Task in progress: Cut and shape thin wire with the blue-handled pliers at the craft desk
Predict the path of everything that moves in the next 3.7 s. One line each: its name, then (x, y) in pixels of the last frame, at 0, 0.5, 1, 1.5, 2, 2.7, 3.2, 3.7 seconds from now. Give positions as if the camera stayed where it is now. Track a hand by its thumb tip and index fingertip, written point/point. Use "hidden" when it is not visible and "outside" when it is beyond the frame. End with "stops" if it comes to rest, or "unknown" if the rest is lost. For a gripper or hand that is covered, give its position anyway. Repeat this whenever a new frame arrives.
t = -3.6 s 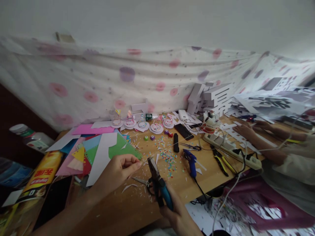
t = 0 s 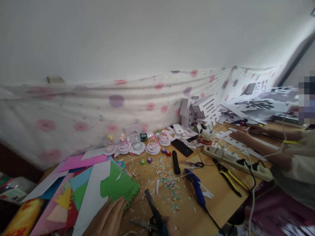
blue-handled pliers: hidden (160, 216) (159, 216) (155, 210) (154, 215) (155, 218) (163, 224) hidden
long thin wire: hidden (131, 205) (126, 203) (122, 200) (119, 200) (119, 212) outside (122, 223)

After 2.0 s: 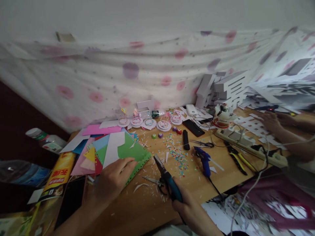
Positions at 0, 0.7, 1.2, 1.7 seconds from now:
blue-handled pliers: (167, 178) (167, 180) (173, 185) hidden
long thin wire: (138, 163) (139, 171) (138, 189) (142, 179)
left hand: (131, 165)/(135, 162) (136, 172)/(137, 178) (138, 195)/(133, 198) (139, 178)/(138, 180)
right hand: (176, 206)/(165, 192) (172, 201)/(163, 181) (181, 198)/(170, 186) unknown

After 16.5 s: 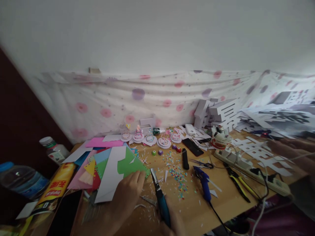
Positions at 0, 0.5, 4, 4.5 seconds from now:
blue-handled pliers: (159, 194) hidden hidden (149, 189)
long thin wire: (146, 179) (148, 182) (118, 168) (125, 184)
left hand: (132, 182)/(143, 180) (151, 188)/(144, 195) (122, 167)/(121, 169) (125, 179)/(123, 184)

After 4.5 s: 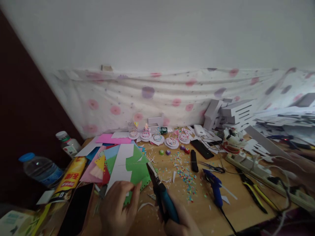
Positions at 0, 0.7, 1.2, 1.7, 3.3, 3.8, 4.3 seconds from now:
blue-handled pliers: (159, 189) (165, 192) (166, 193) (181, 207) hidden (168, 195) (174, 200)
long thin wire: (138, 183) (142, 161) (145, 167) (156, 207) (147, 169) (156, 169) (157, 176)
left hand: (138, 178)/(136, 183) (137, 168)/(149, 168) (139, 170)/(140, 181) (158, 214)/(149, 226) (143, 174)/(146, 172) (147, 176)/(155, 170) (152, 177)/(152, 189)
right hand: (171, 227)/(157, 198) outside/(167, 212) (178, 228)/(166, 198) (188, 218)/(176, 208) unknown

